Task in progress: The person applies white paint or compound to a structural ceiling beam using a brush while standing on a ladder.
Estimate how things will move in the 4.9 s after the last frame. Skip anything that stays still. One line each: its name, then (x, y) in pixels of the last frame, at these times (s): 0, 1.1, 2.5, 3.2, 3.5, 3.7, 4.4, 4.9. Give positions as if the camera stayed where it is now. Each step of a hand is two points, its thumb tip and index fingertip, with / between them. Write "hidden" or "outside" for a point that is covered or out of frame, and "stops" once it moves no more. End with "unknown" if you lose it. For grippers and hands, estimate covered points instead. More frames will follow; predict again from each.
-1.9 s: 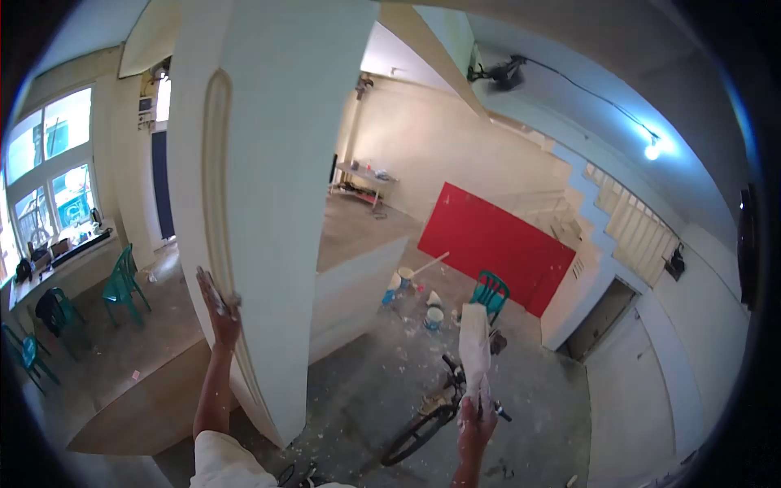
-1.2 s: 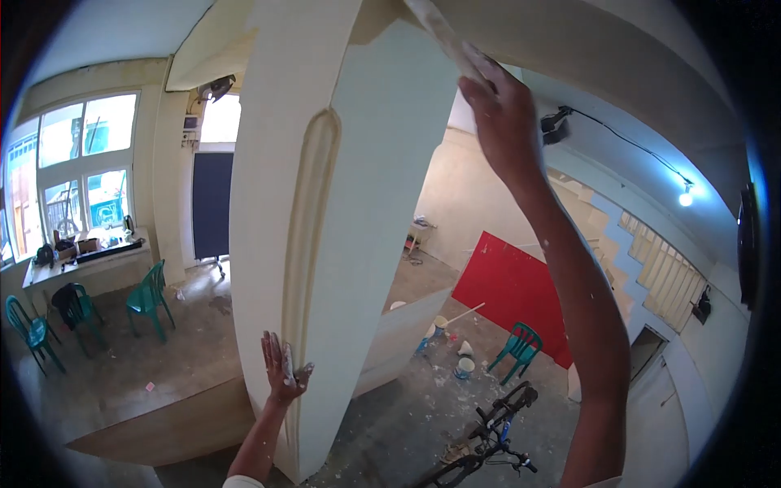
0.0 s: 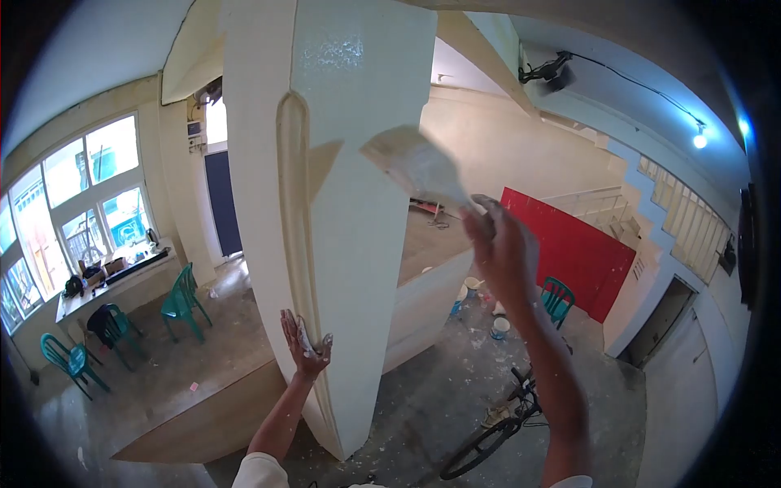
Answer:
wide paint brush: (427, 177) (417, 214) hidden hidden hidden hidden hidden hidden
left hand: (328, 336)/(300, 317) (327, 336)/(299, 318) outside outside outside unknown
right hand: (470, 217)/(483, 199) (462, 254)/(458, 229) unknown

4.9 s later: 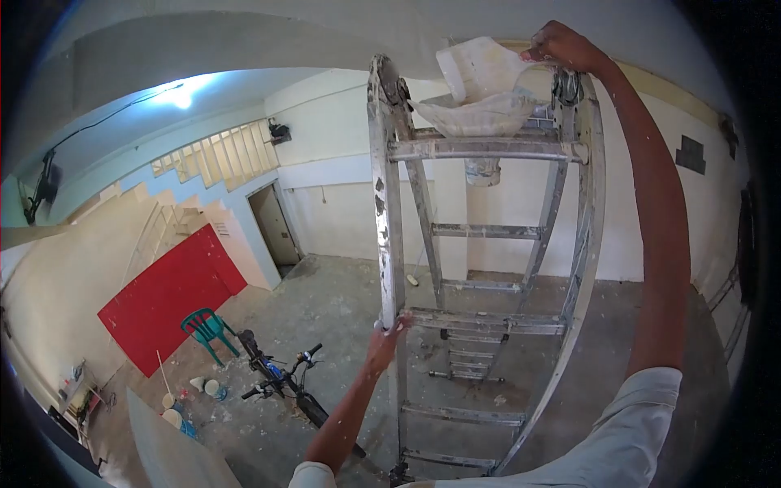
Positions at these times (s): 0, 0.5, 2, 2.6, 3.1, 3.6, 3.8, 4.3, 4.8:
wide paint brush: (494, 66) (491, 66) (492, 73) (496, 64) (490, 66) (488, 65) (479, 59) (507, 96) (435, 31)
left hand: (400, 321)/(403, 319) (402, 318)/(406, 320) (408, 260)/(406, 257) (405, 267)/(405, 259) (398, 280)/(396, 274) (401, 281)/(397, 283) (399, 298)/(391, 298) (405, 289)/(397, 293) (408, 202)/(402, 200)
right hand: (529, 55)/(540, 50) (531, 56)/(544, 52) (536, 71)/(545, 57) (534, 60)/(539, 48) (521, 46)/(505, 35) (514, 55)/(505, 54) (507, 47)/(504, 47) (561, 64)/(556, 67) (467, 26)/(469, 46)

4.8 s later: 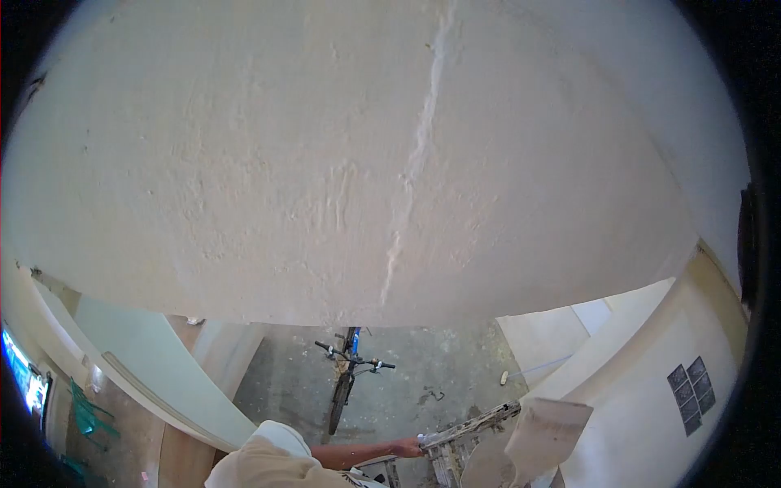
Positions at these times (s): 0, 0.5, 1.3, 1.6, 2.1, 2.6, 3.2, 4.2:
wide paint brush: (537, 445) (477, 397) (449, 392) (452, 400) (393, 399) (253, 427) (129, 312) (203, 343)
left hand: (430, 456)/(438, 446) (428, 443)/(437, 433) (418, 451)/(432, 445) (407, 436)/(421, 431) (390, 429)/(402, 429) (264, 444)/(268, 440) (130, 359)/(141, 355) (203, 382)/(214, 383)
right hand: outside/(523, 476) (446, 456)/(458, 439) (422, 440)/(431, 429) (433, 437)/(435, 434) (406, 460)/(409, 465) (420, 437)/(428, 434) stops

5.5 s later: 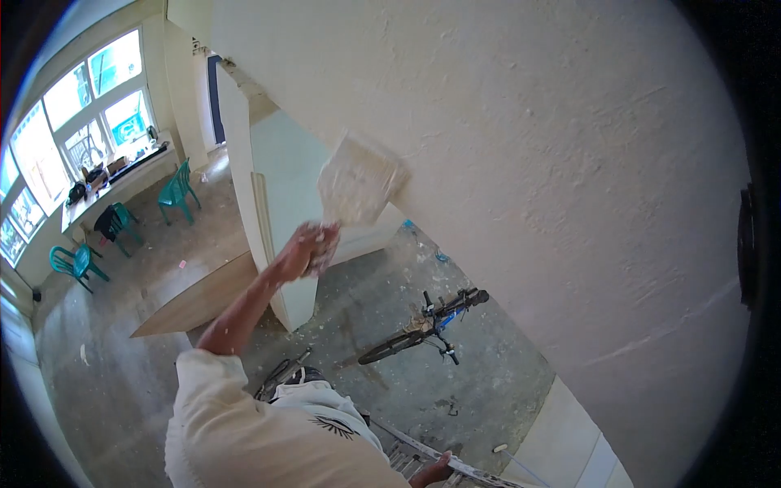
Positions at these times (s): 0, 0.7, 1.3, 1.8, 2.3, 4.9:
wide paint brush: (354, 192) (329, 226) (342, 195) (430, 164) (374, 263) outside
left hand: (327, 223)/(324, 245) (312, 249)/(301, 266) (325, 226)/(313, 247) (394, 215)/(389, 239) (356, 295)/(354, 310) outside

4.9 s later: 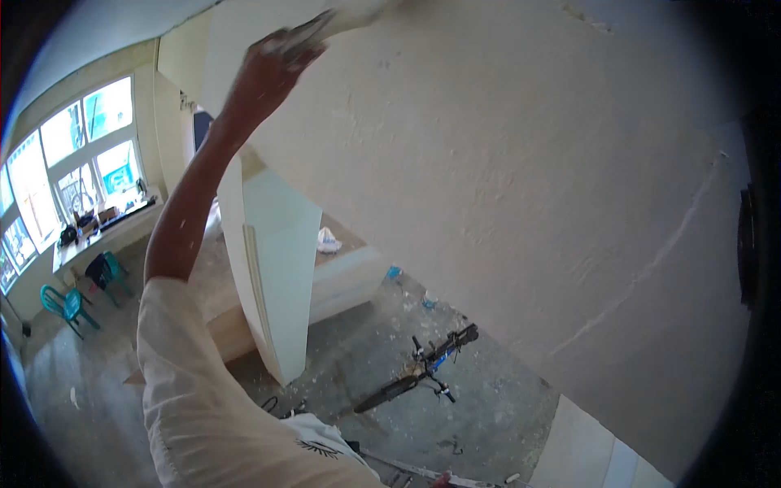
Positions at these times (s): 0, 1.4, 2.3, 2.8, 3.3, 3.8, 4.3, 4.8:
wide paint brush: (348, 15) (380, 31) (403, 404) (457, 420) (497, 451) outside outside outside
left hand: (309, 62)/(313, 37) (345, 80)/(347, 51) (395, 414)/(393, 421) (443, 441)/(445, 443) (457, 472)/(463, 466) (445, 483)/(465, 476) (431, 479)/(441, 478) (434, 481)/(444, 480)
right hand: (438, 478)/(442, 478) (445, 468)/(447, 470) (444, 475)/(443, 478) (415, 478)/(439, 484) outside/(479, 485) outside outside outside

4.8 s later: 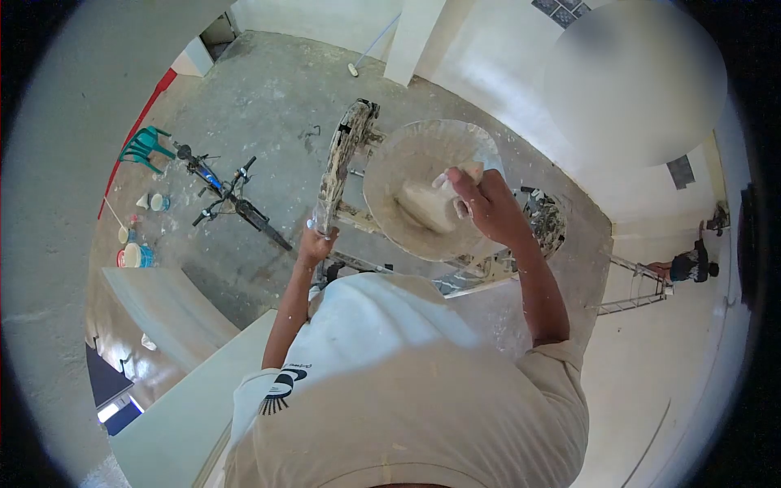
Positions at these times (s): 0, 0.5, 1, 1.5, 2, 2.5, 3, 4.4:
wide paint brush: (436, 199) (495, 184) (548, 156) (566, 72) hidden hidden hidden hidden
left hand: (334, 233)/(332, 218) (335, 232)/(334, 219) (338, 230)/(337, 221) (349, 219)/(349, 199) (346, 222)/(345, 216) (349, 220)/(347, 217) (350, 218)/(346, 219) (348, 213)/(346, 206)
right hand: (450, 175)/(455, 197) (573, 168)/(549, 173) (611, 211)/(599, 188) (632, 210)/(618, 161) unknown

